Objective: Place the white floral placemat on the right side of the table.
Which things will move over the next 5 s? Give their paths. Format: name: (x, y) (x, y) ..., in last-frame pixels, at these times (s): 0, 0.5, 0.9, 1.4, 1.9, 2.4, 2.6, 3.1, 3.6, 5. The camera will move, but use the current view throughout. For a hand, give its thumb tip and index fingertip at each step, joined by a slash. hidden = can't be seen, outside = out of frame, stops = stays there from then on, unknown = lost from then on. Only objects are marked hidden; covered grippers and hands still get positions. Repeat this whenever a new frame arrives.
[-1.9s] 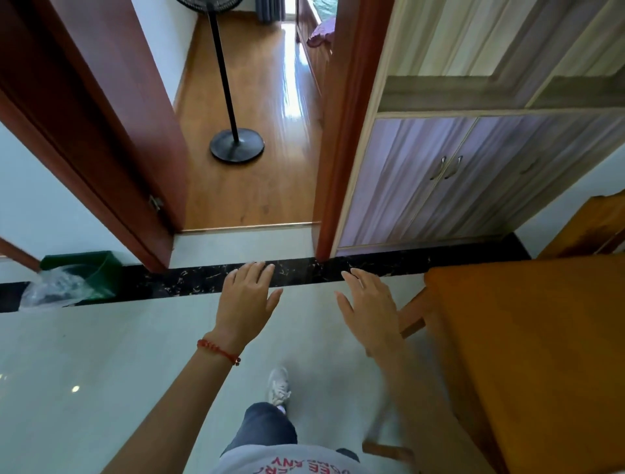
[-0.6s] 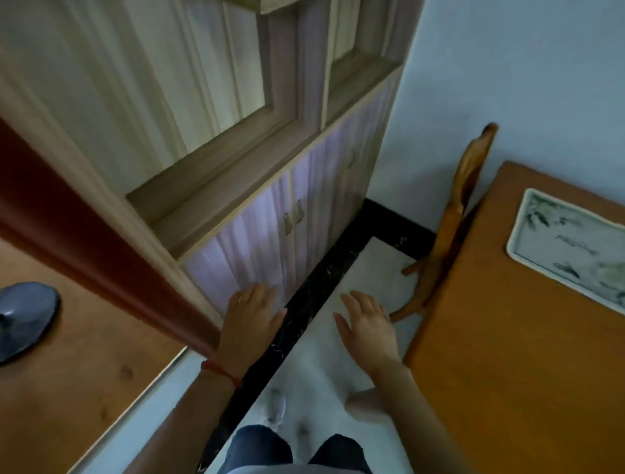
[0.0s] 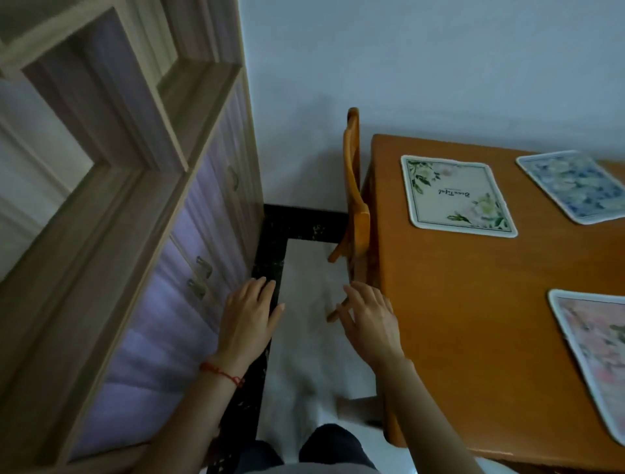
white floral placemat: (456, 195) (456, 195) (456, 195) (456, 195) (456, 195) (456, 195) (456, 195) (449, 191) (447, 195) (455, 234)
left hand: (281, 304)/(268, 293) (319, 229)/(306, 226) (319, 193)/(312, 182) (347, 160)/(340, 155) (397, 158)/(392, 151) (417, 157)/(421, 151) (425, 155)/(430, 151) (438, 159)/(440, 156) (437, 163)/(442, 160) (447, 191)/(450, 189)
right hand: (340, 305)/(347, 293) (376, 242)/(382, 232) (381, 203)/(389, 196) (398, 184)/(408, 176) (431, 188)/(443, 184) (442, 201)/(455, 202) (450, 203)/(461, 209) (458, 212)/(472, 222) (464, 222)/(474, 237) (476, 276)/(482, 282)

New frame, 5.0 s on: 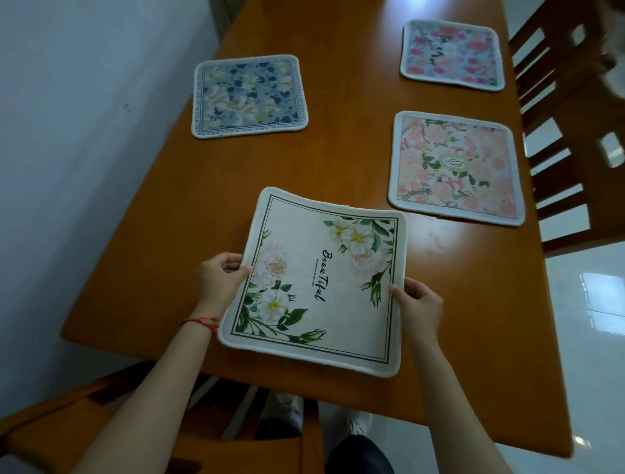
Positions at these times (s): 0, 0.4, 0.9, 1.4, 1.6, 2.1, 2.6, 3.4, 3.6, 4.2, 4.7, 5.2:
white floral placemat: (320, 279) (402, 304) (491, 340) (575, 432) outside outside outside outside outside outside outside outside
left hand: (251, 266)/(245, 258) (333, 283)/(324, 272) (432, 288)/(427, 278) (535, 354)/(529, 341) (597, 395)/(592, 381) outside outside outside outside outside outside (624, 30)/(612, 30)
right hand: (391, 284)/(395, 277) (479, 317)/(480, 309) (574, 396)/(581, 391) outside outside outside outside outside outside outside outside outside

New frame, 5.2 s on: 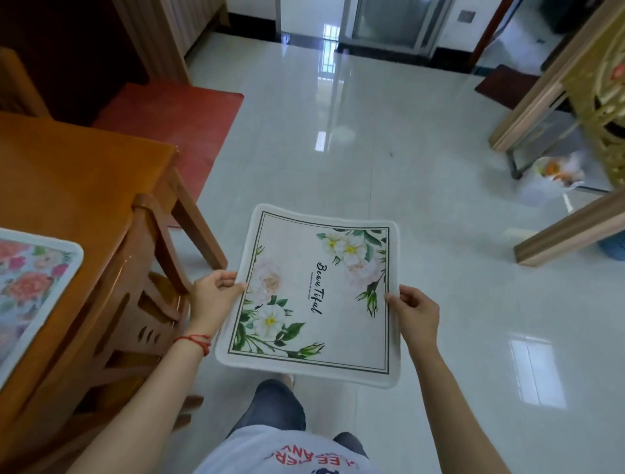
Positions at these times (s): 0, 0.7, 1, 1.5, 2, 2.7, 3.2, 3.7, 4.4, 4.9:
white floral placemat: (315, 292) (304, 148) (300, 102) (254, 54) (202, 21) outside outside outside outside outside
left hand: (245, 284)/(238, 275) (250, 148)/(242, 145) (251, 105)/(245, 103) (212, 61)/(205, 61) (164, 34)/(159, 30) (108, 17)/(102, 18) (31, 1)/outside outside outside outside
right hand: (387, 296)/(388, 288) (357, 144)/(356, 141) (348, 94)/(348, 93) (294, 45)/(294, 39) (238, 10)/(235, 2) outside outside outside outside outside

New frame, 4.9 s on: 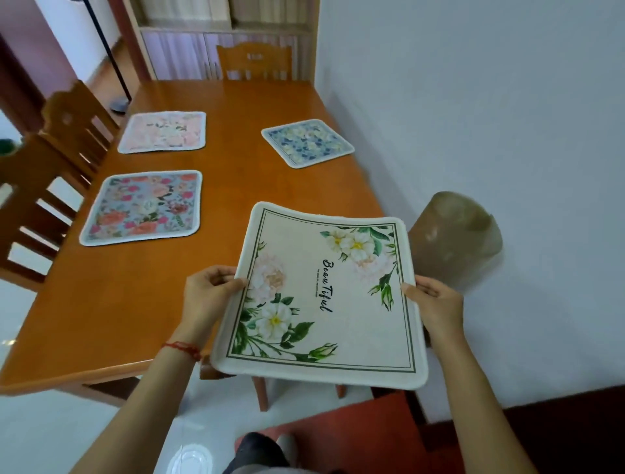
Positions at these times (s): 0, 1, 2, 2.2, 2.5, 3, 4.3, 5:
white floral placemat: (323, 290) (300, 241) (297, 248) (297, 248) (298, 248) (300, 245) (232, 287) hidden
left hand: (248, 279)/(243, 275) (243, 264)/(242, 262) (246, 271)/(241, 272) (246, 272)/(240, 273) (246, 272)/(240, 273) (248, 272)/(241, 271) outside outside
right hand: (403, 288)/(404, 277) (348, 246)/(348, 241) (347, 253)/(350, 251) (347, 254)/(351, 251) (347, 254)/(351, 251) (347, 249)/(349, 245) (17, 405)/(18, 373) outside

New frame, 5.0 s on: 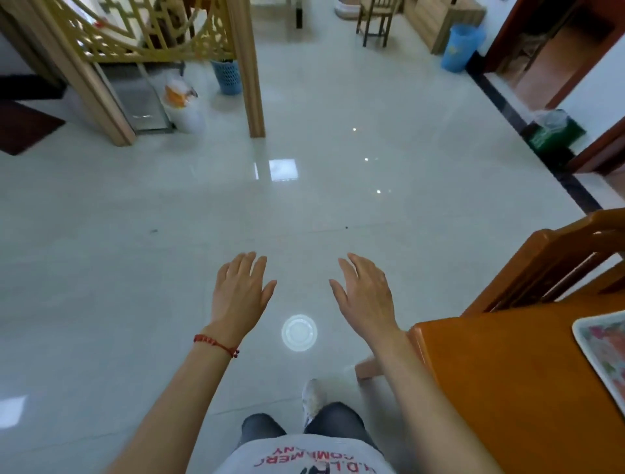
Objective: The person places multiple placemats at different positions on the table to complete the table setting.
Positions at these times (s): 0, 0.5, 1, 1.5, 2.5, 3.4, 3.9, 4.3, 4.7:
left hand: (267, 290)/(256, 268) (269, 205)/(260, 188) (285, 142)/(281, 127) (358, 102)/(359, 89) (504, 94)/(515, 84) outside outside outside outside
right hand: (334, 287)/(344, 269) (329, 188)/(337, 188) (337, 119)/(344, 136) (407, 88)/(407, 109) (553, 89)/(551, 111) outside outside outside outside

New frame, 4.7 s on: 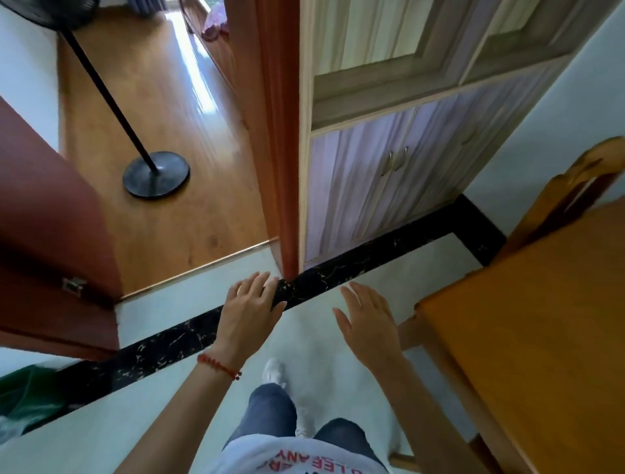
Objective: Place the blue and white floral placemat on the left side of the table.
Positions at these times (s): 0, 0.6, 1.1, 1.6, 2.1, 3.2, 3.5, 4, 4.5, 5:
left hand: (278, 310)/(270, 285) (355, 202)/(354, 196) (426, 192)/(423, 188) (486, 167)/(486, 162) (550, 145)/(548, 145) outside outside outside outside outside
right hand: (339, 295)/(341, 294) (392, 221)/(402, 224) (461, 215)/(470, 222) (519, 197)/(528, 204) (584, 175)/(597, 189) outside outside outside outside outside

